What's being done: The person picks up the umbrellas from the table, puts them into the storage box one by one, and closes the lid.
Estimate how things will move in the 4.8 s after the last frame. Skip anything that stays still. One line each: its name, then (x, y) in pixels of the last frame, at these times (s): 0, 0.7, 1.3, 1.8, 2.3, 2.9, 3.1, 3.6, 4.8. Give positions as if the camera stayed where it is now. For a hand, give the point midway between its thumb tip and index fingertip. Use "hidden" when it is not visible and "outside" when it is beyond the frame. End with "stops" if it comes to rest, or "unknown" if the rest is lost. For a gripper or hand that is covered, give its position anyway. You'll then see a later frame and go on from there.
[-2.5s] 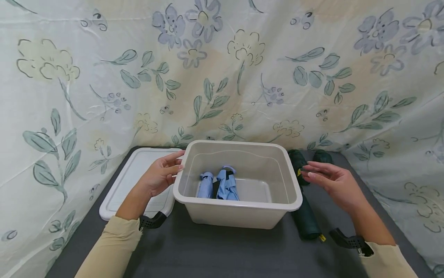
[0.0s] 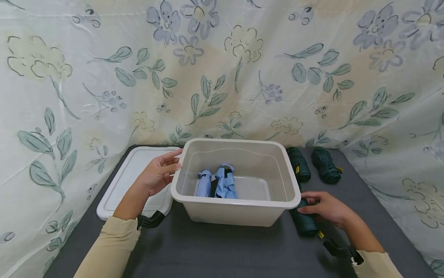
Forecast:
dark green folded umbrella with yellow tag: (303, 215) (303, 215) (304, 215) (304, 215) (303, 215) (304, 216) (304, 215) (307, 212) (316, 194)
right hand: (299, 205) (299, 206) (299, 206) (299, 206) (297, 207) (299, 205) (301, 205) (304, 202) (312, 184)

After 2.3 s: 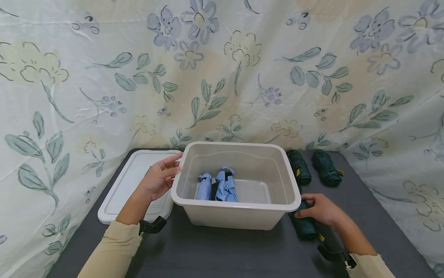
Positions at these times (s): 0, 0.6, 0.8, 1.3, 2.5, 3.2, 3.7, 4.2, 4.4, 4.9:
dark green folded umbrella with yellow tag: (303, 218) (304, 218) (305, 218) (308, 214) (316, 196) (319, 187) (316, 179) (312, 171) (308, 169) (295, 167)
right hand: (297, 210) (300, 207) (301, 207) (305, 205) (312, 186) (314, 175) (312, 167) (309, 160) (305, 158) (292, 156)

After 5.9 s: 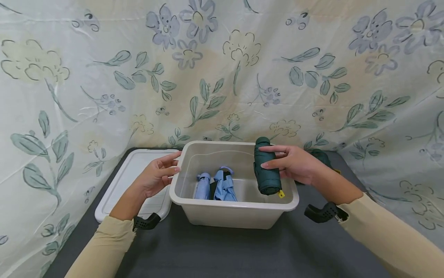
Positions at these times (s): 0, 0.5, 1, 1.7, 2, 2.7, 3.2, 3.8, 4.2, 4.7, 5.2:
dark green folded umbrella with yellow tag: (266, 166) (254, 170) (247, 174) (242, 179) (240, 183) (239, 186) (239, 187) (239, 186) (235, 187) (238, 188) (241, 190)
right hand: (264, 156) (249, 161) (242, 167) (236, 173) (233, 178) (233, 181) (234, 183) (235, 183) (231, 184) (234, 185) (238, 176)

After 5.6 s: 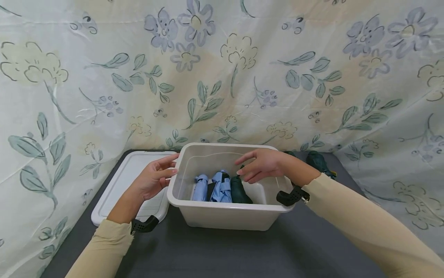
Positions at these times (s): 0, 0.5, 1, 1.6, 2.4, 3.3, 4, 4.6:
right hand: (240, 169) (247, 158) (262, 146) (290, 137) (322, 137) (326, 150) (322, 158) (317, 162)

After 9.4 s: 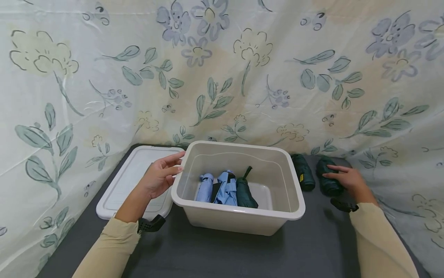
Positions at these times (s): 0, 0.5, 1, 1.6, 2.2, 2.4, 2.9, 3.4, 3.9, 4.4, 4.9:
dark green wrinkled folded umbrella: (330, 177) (331, 179) (334, 173) (331, 169) (330, 161) (327, 160) (321, 153) (313, 151) (298, 154) (281, 164) (268, 169)
right hand: (330, 170) (331, 169) (336, 167) (332, 160) (334, 152) (331, 150) (325, 144) (315, 142) (300, 144) (280, 154) (265, 159)

